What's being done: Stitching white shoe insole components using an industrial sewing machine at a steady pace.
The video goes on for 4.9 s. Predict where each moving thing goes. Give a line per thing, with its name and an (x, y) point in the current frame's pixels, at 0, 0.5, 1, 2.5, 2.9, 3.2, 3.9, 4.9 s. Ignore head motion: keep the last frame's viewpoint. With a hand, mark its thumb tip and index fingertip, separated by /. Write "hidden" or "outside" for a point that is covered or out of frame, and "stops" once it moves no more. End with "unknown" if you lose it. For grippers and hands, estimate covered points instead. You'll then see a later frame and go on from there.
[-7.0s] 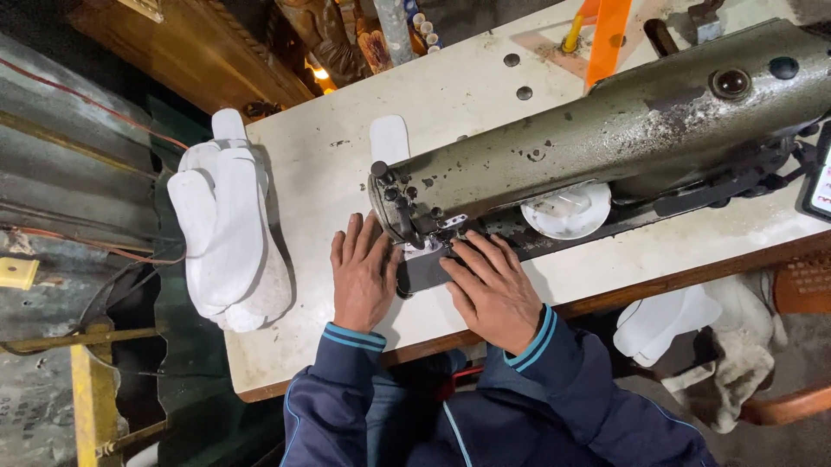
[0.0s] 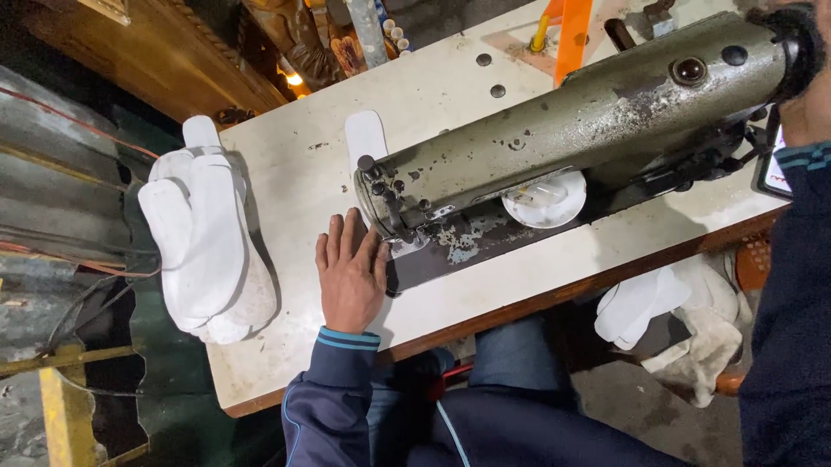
white shoe insole: (367, 143) (367, 143) (367, 143) (367, 143) (367, 143) (367, 143) (356, 145) (351, 277)
left hand: (386, 247)/(378, 228) (387, 246)/(379, 227) (387, 247)/(377, 226) (391, 249)/(378, 234) (389, 248)/(378, 234) (388, 248)/(374, 237) (380, 245)/(368, 226) (341, 300)/(307, 287)

